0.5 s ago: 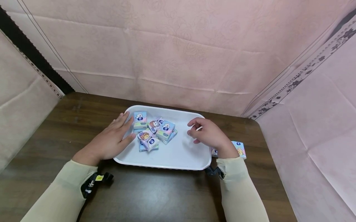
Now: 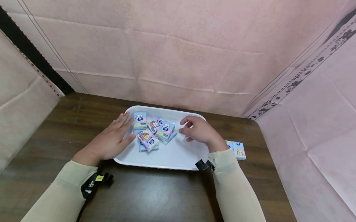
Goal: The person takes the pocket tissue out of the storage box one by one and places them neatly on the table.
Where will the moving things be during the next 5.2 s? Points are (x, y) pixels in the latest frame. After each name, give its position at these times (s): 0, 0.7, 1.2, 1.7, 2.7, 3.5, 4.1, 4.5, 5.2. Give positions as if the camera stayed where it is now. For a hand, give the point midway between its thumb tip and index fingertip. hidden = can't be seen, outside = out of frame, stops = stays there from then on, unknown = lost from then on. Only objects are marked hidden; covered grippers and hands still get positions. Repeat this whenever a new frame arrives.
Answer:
blue tissue pack with white cartoon: (165, 129) (165, 131) (165, 131) (166, 131) (163, 140) (162, 140) (163, 139) (164, 137) (168, 132)
right hand: (179, 128) (171, 128) (169, 130) (168, 129) (166, 135) (163, 137) (164, 135) (165, 133) (169, 128)

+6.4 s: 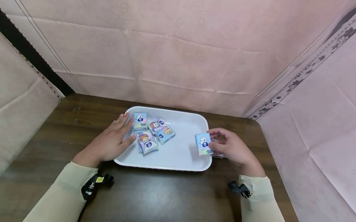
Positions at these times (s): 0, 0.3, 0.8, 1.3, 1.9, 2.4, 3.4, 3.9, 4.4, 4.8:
blue tissue pack with white cartoon: (204, 144) (213, 146) (230, 143) (245, 144) (254, 150) (251, 151) (247, 151) stops
right hand: (206, 139) (215, 142) (233, 139) (247, 140) (256, 145) (254, 148) (250, 148) (253, 143) (249, 137) (239, 136)

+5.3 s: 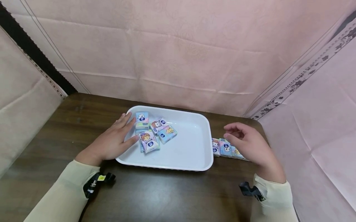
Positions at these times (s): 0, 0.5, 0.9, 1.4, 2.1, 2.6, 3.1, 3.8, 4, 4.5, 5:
right hand: (223, 133) (200, 131) (179, 132) (164, 132) (152, 135) (148, 138) (149, 139) (148, 138) (148, 138) (149, 137) (152, 134)

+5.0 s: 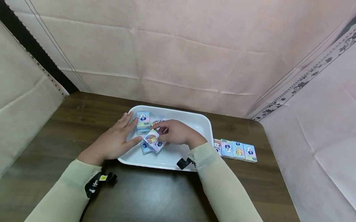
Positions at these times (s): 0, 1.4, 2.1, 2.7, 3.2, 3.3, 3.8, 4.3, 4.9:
purple tissue pack: (154, 141) (180, 143) (194, 147) (211, 146) (224, 147) (226, 148) (235, 147) (245, 146) (255, 149)
right hand: (153, 134) (179, 136) (194, 140) (213, 140) (226, 140) (229, 140) (238, 139) (247, 140) (257, 144)

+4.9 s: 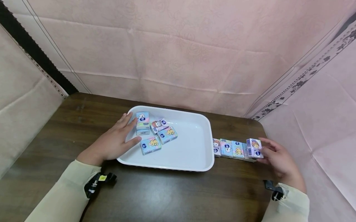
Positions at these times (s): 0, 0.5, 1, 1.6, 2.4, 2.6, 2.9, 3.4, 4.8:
purple tissue pack: (255, 148) (260, 151) (263, 154) (259, 153) stops
right hand: (256, 143) (264, 147) (268, 149) (262, 149) (262, 149) (263, 147) (264, 141) (242, 134) (175, 127)

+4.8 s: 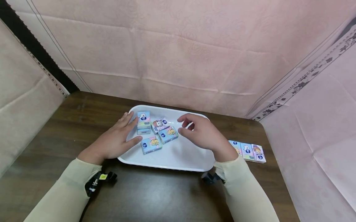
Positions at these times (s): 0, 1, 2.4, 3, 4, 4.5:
blue tissue pack with white cartoon: (144, 120) (144, 120) (143, 125) (154, 130) (210, 143) (224, 153)
right hand: (176, 127) (147, 115) (140, 122) (152, 125) (211, 137) (224, 146)

